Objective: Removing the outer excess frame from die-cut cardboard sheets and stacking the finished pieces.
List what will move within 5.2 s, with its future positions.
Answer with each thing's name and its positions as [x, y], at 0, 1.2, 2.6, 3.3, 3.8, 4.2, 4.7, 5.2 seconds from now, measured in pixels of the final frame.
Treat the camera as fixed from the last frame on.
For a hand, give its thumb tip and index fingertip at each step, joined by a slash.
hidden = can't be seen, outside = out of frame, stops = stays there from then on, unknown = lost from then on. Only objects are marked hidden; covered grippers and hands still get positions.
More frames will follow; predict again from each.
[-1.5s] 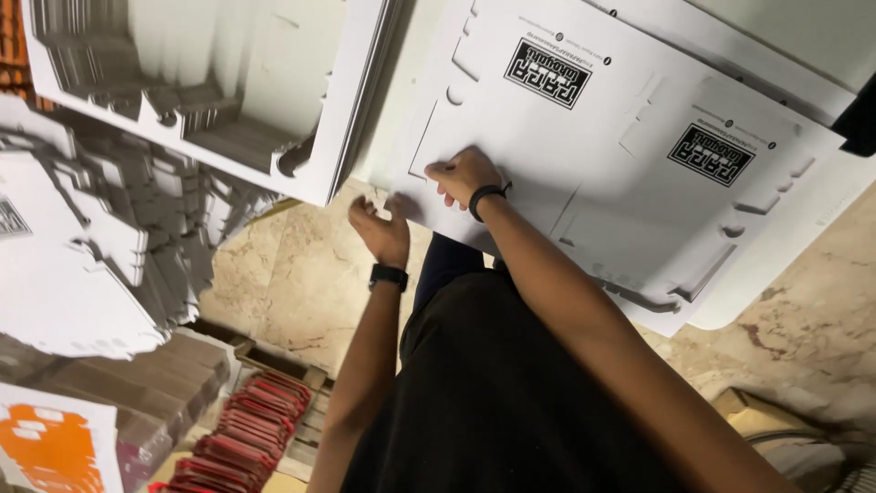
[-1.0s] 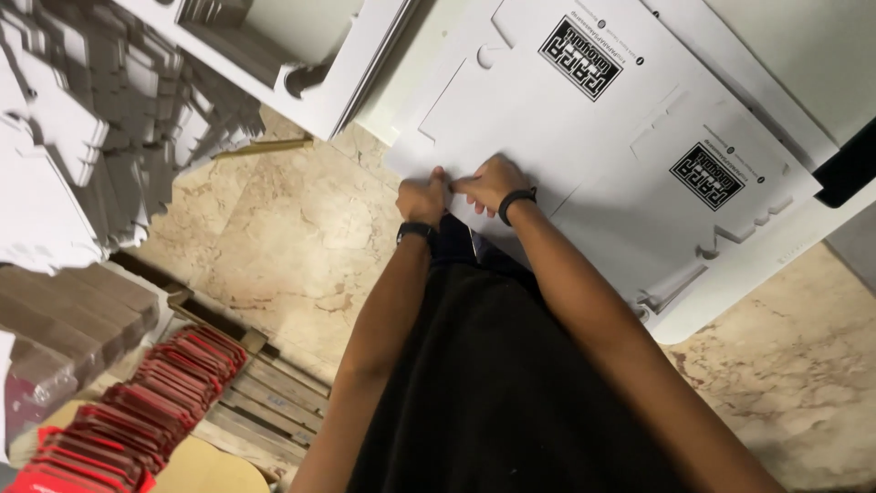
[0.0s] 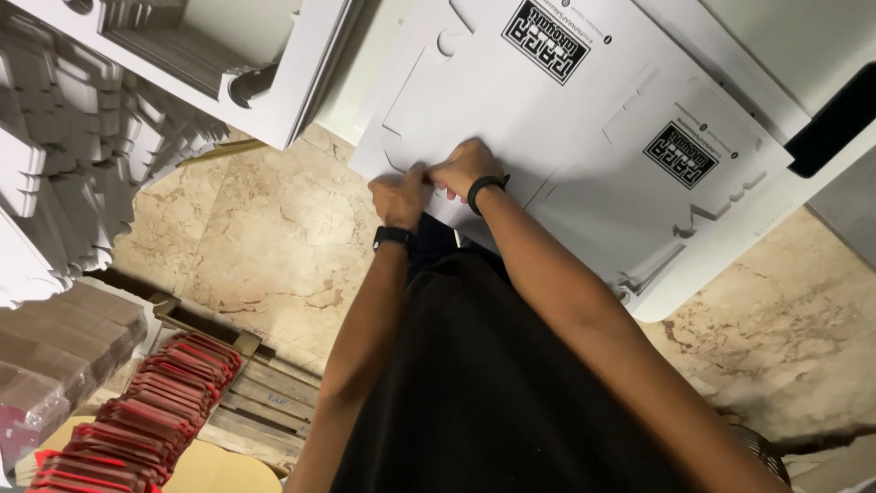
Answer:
white die-cut cardboard sheets with outer frame: [575, 137] [567, 145] [546, 174] [568, 181] [574, 151] [565, 159] [573, 176] [580, 183]
left hand: [427, 171]/[401, 185] [387, 164]/[355, 166] [496, 229]/[550, 167] [487, 221]/[548, 167] [490, 201]/[545, 165] [528, 194]/[541, 138] [559, 161]/[563, 68] [560, 165]/[559, 64]
right hand: [425, 179]/[439, 190] [390, 148]/[411, 169] [493, 238]/[478, 226] [514, 244]/[483, 255] [603, 316]/[627, 325] [604, 285]/[619, 301] [624, 305]/[617, 302] [627, 314]/[616, 333]

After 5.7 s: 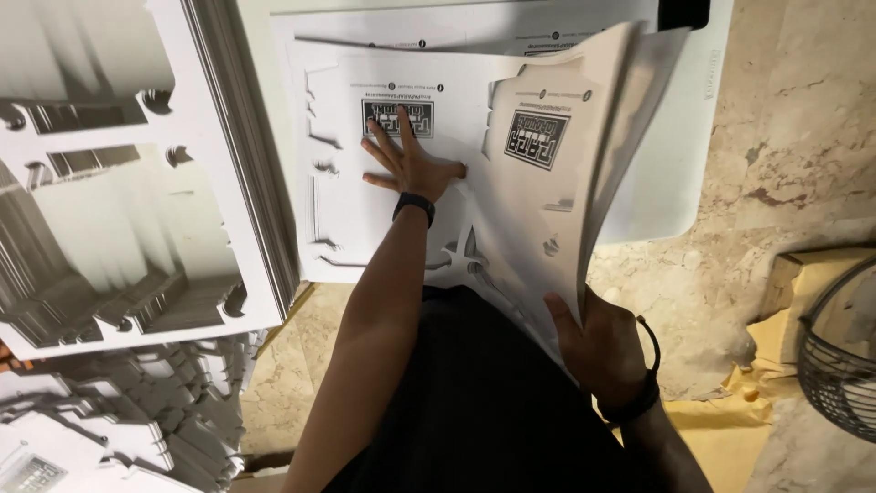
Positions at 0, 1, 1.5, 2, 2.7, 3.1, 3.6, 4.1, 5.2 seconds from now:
white die-cut cardboard sheets with outer frame: [472, 178] [459, 180] [488, 165] [456, 173] [482, 161] [491, 206] [538, 165] [591, 150] [510, 194]
white cardboard box blanks with black logo: hidden hidden hidden hidden [410, 157] [404, 160] [410, 154] [396, 133] [377, 380]
left hand: [469, 166]/[399, 108] [438, 142]/[394, 104] [350, 249]/[311, 264] [370, 280]/[346, 269] [392, 244]/[360, 260] [391, 246]/[372, 261] [404, 255]/[410, 251] [377, 247]/[379, 244] outside
right hand: [539, 285]/[558, 303] [608, 313]/[643, 279] [629, 209]/[654, 198] [402, 288]/[404, 245] [481, 193]/[477, 214] [451, 237]/[459, 250] [600, 146]/[577, 173] [692, 134]/[650, 155] [546, 206]/[535, 219]

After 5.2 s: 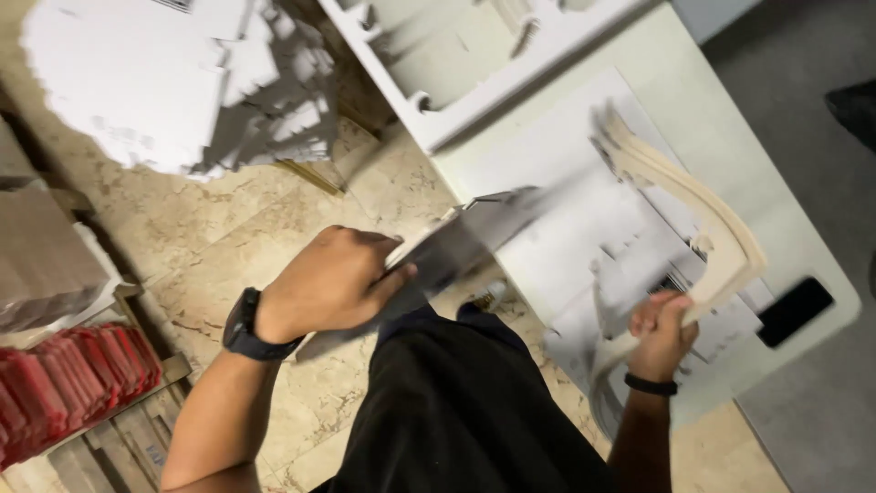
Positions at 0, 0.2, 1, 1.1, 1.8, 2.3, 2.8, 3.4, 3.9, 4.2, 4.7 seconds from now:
white die-cut cardboard sheets with outer frame: [664, 267] [616, 261] [569, 292] [585, 288] [603, 269] [607, 273] [625, 282] [617, 273] [616, 270] [618, 271] [626, 269]
white cardboard box blanks with black logo: [458, 246] [335, 214] [467, 131] stops
left hand: [402, 278]/[374, 287] [145, 254]/[107, 225] [46, 99]/[54, 140] [17, 93]/[38, 124] [573, 270]/[574, 254] [608, 275]/[594, 262] [615, 285]/[614, 280] [598, 281]/[578, 281] [595, 278]/[578, 278] [599, 292]/[578, 277] [592, 298]/[599, 271]
right hand: [680, 293]/[648, 299] [581, 270]/[570, 281] [463, 281]/[480, 268] [460, 279]/[478, 261] [599, 342]/[606, 336] [641, 279]/[624, 292] [638, 275]/[625, 288] [639, 281]/[637, 307] [635, 284]/[633, 309] [636, 295]/[640, 312] [640, 286]/[635, 308]

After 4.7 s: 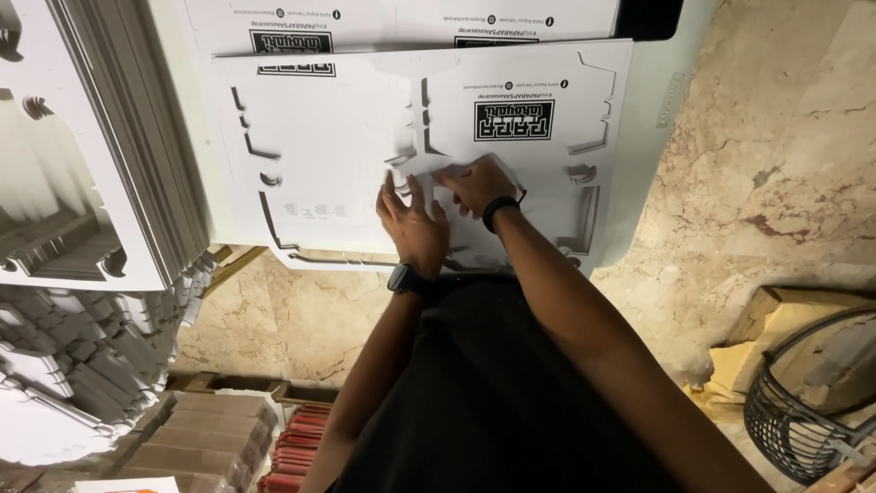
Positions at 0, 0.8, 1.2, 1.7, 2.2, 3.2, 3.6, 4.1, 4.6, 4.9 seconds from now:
left hand: [433, 208]/[412, 181] [427, 195]/[423, 187] [424, 184]/[412, 184] [431, 197]/[416, 181] [429, 175]/[419, 180] [426, 181]/[411, 179] [427, 173]/[406, 170] [440, 184]/[439, 179] [441, 173]/[396, 164] [442, 173]/[413, 179]

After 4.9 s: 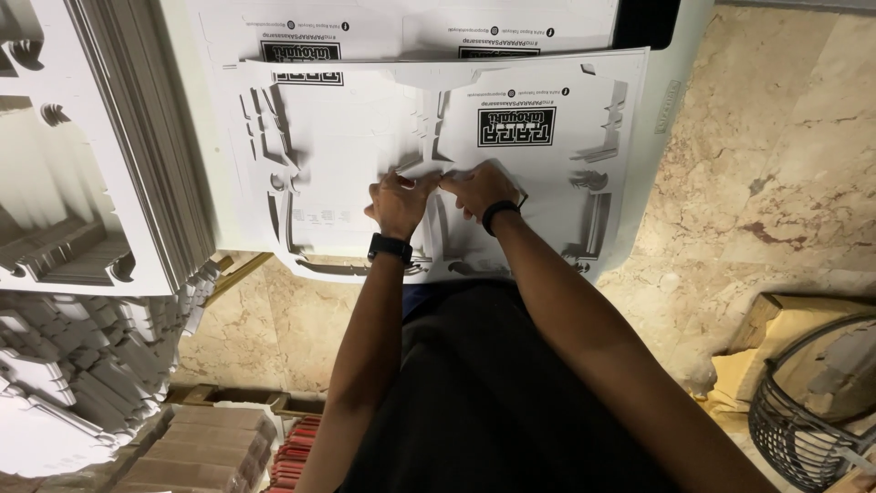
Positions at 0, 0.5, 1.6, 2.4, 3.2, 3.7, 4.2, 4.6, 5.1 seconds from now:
white die-cut cardboard sheets with outer frame: [433, 167] [436, 167] [439, 164] [434, 163] [440, 170] [440, 180] [440, 181] [443, 183] [433, 183]
left hand: [443, 177]/[414, 183] [435, 184]/[425, 185] [441, 183]/[434, 181] [439, 179]/[438, 200] [440, 176]/[447, 180] [449, 215]/[421, 201] [460, 212]/[448, 206] [461, 210]/[450, 210] [455, 212]/[453, 218]
right hand: [436, 183]/[457, 210] [447, 171]/[455, 204] [445, 204]/[462, 215] [450, 199]/[456, 213] [513, 220]/[521, 217] [575, 278]/[604, 279] [584, 267]/[603, 264] [600, 280]/[620, 265] [601, 261]/[641, 222]

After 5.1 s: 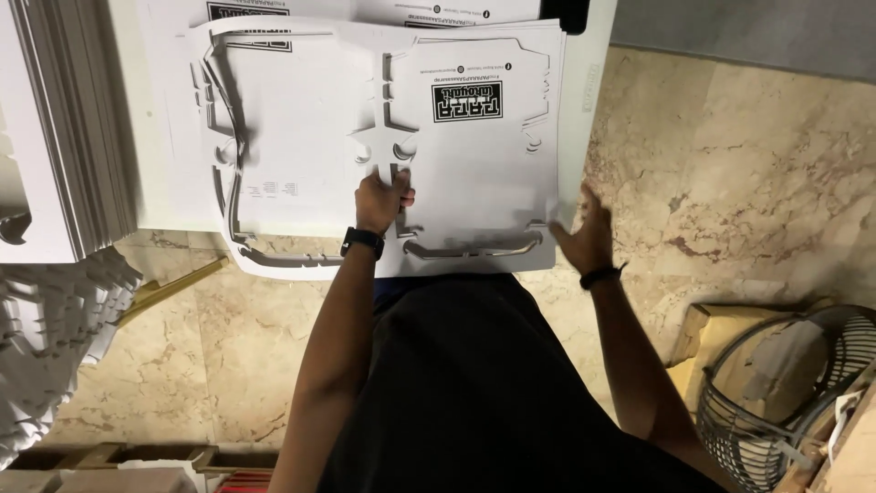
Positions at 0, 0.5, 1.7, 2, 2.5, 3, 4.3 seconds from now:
left hand: [405, 173]/[404, 183] [410, 184]/[406, 186] [397, 185]/[385, 176] stops
right hand: [548, 223]/[580, 185] [539, 165]/[543, 122] [545, 188]/[554, 134] [547, 197]/[551, 167] [537, 233]/[539, 225] [543, 238]/[541, 228] [539, 239]/[536, 219]

